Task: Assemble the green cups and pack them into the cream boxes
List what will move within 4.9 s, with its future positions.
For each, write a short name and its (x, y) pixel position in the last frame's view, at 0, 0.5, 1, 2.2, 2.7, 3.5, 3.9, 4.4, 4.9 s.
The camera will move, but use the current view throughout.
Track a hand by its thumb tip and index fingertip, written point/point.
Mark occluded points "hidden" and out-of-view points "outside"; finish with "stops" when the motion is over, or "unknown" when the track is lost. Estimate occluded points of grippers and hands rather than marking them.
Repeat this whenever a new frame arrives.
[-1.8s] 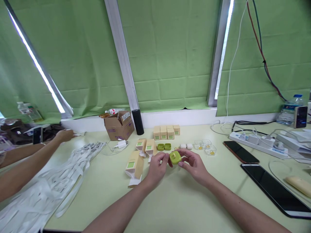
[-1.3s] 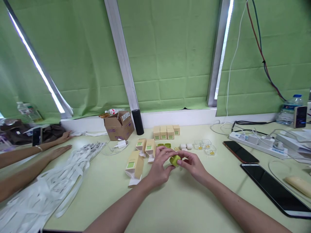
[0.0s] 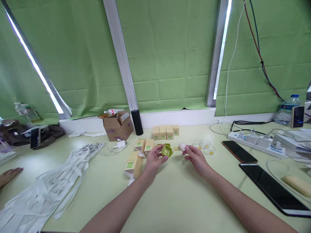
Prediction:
green cup cap with gold ring: (167, 151) (167, 151) (167, 150) (172, 156) (172, 157) (173, 157) (173, 157) (172, 157) (169, 155)
small white insert: (182, 147) (182, 149) (180, 153) (178, 156) (178, 157) (178, 157) (178, 157) (177, 157) (174, 156)
left hand: (169, 157)/(165, 146) (169, 155)/(165, 146) (167, 151)/(168, 145) (174, 158)/(171, 150) (176, 160)/(172, 151) (176, 160)/(172, 152) (177, 161)/(173, 153) (175, 163)/(173, 148) (174, 161)/(171, 147)
right hand: (185, 146)/(182, 149) (184, 153)/(183, 148) (182, 155)/(180, 149) (177, 155)/(174, 153) stops

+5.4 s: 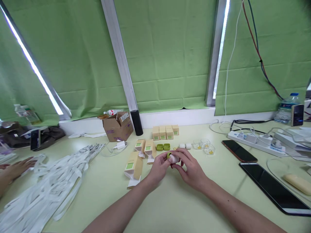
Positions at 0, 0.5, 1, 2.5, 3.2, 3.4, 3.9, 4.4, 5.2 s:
green cup cap with gold ring: (169, 157) (169, 157) (169, 157) (169, 157) (169, 157) (170, 156) (175, 155) (176, 160) (164, 146)
small white insert: (173, 159) (173, 159) (173, 159) (172, 158) (172, 157) (175, 156) (180, 154) (175, 152) (167, 148)
clear cup with yellow mark: (209, 150) (209, 150) (209, 150) (209, 150) (209, 150) (209, 150) (209, 150) (209, 150) (189, 155)
left hand: (175, 157)/(177, 154) (177, 157)/(178, 155) (176, 158)/(176, 153) (176, 158)/(176, 158) (176, 157)/(176, 158) (175, 159)/(176, 151) (167, 163)/(172, 150) (171, 162)/(177, 154) (164, 147)/(165, 147)
right hand: (176, 163)/(171, 154) (176, 162)/(170, 154) (177, 161)/(170, 154) (176, 161)/(171, 153) (177, 161)/(171, 153) (176, 160)/(175, 151) (180, 151)/(180, 148) (179, 153)/(178, 152) (202, 151)/(203, 150)

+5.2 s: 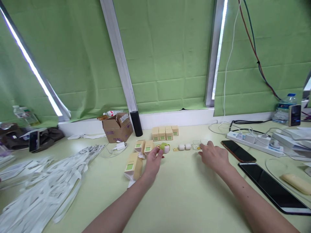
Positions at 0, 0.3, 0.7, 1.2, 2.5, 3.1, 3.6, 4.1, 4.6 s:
green cup cap with gold ring: (163, 147) (163, 147) (161, 148) (161, 147) (164, 149) (167, 151) (169, 152) (170, 153) (173, 154)
small white insert: (167, 149) (166, 149) (165, 148) (164, 148) (167, 151) (171, 154) (172, 155) (173, 157) (174, 158)
clear cup with yellow mark: (188, 156) (183, 158) (174, 160) (173, 160) (178, 155) (178, 158) stops
left hand: (164, 148)/(165, 148) (163, 148)/(164, 150) (161, 147)/(162, 151) (161, 148)/(162, 151) (164, 149)/(166, 151) (168, 152)/(168, 154) (169, 153)/(170, 153) (170, 154)/(169, 153) (172, 156)/(171, 154)
right hand: (202, 152)/(203, 150) (196, 156)/(197, 159) (186, 162)/(177, 153) (175, 165)/(178, 160) (178, 160)/(178, 151) (176, 163)/(176, 151) stops

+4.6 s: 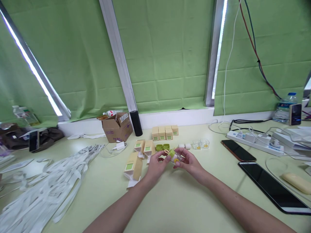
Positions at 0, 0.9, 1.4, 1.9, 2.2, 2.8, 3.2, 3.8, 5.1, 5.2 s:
green cup cap with gold ring: (172, 154) (178, 150) (175, 153) (175, 154) (174, 153) (174, 154) (175, 151) (184, 146) (171, 156) (170, 156)
clear cup with yellow mark: (177, 159) (179, 155) (177, 157) (176, 157) (176, 157) (177, 156) (177, 153) (187, 150) (175, 156) (175, 155)
left hand: (172, 155)/(170, 154) (171, 157)/(169, 150) (174, 162)/(171, 151) (172, 161)/(171, 151) (170, 162)/(171, 151) (172, 162)/(171, 152) (171, 162)/(171, 151) (167, 162)/(171, 166) (176, 161)/(171, 153) (176, 162)/(171, 151)
right hand: (176, 163)/(175, 153) (181, 156)/(180, 149) (177, 158)/(177, 148) (176, 161)/(177, 149) (175, 162)/(177, 150) (173, 164)/(176, 149) (182, 152)/(179, 145) (190, 145)/(186, 146) (176, 165)/(174, 150) (178, 164)/(175, 148)

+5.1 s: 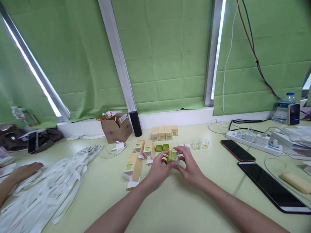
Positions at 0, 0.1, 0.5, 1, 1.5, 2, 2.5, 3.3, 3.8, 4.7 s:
green cup cap with gold ring: (171, 157) (170, 156) (167, 155) (169, 160) (170, 163) (170, 165) (170, 165) (170, 165) (170, 165) hidden
clear cup with yellow mark: (175, 157) (174, 155) (173, 155) (170, 165) (170, 168) (170, 169) (170, 169) (170, 169) (170, 169) hidden
cream box with green label: (132, 168) (132, 168) (132, 168) (132, 168) (132, 168) (136, 167) (146, 147) (174, 144) (171, 148) (177, 156)
left hand: (176, 161)/(171, 153) (175, 162)/(170, 151) (170, 162)/(168, 150) (172, 166)/(170, 160) (168, 158)/(166, 149) (139, 163)/(134, 153) (148, 155)/(144, 146) (167, 150)/(163, 139) (173, 157)/(168, 143) (168, 158)/(171, 159)
right hand: (175, 165)/(173, 150) (177, 164)/(175, 148) (181, 166)/(177, 159) (183, 166)/(178, 158) (182, 167)/(178, 158) (182, 167)/(178, 155) (184, 161)/(176, 150) (179, 160)/(174, 151) (179, 158)/(182, 141) (186, 158)/(181, 152)

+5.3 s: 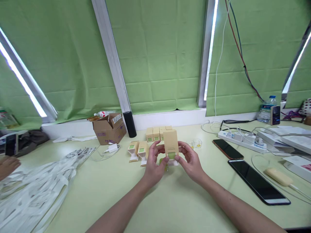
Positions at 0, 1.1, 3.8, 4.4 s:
left hand: (167, 156)/(159, 142) (167, 159)/(166, 147) stops
right hand: (175, 156)/(176, 144) (176, 157)/(172, 145) stops

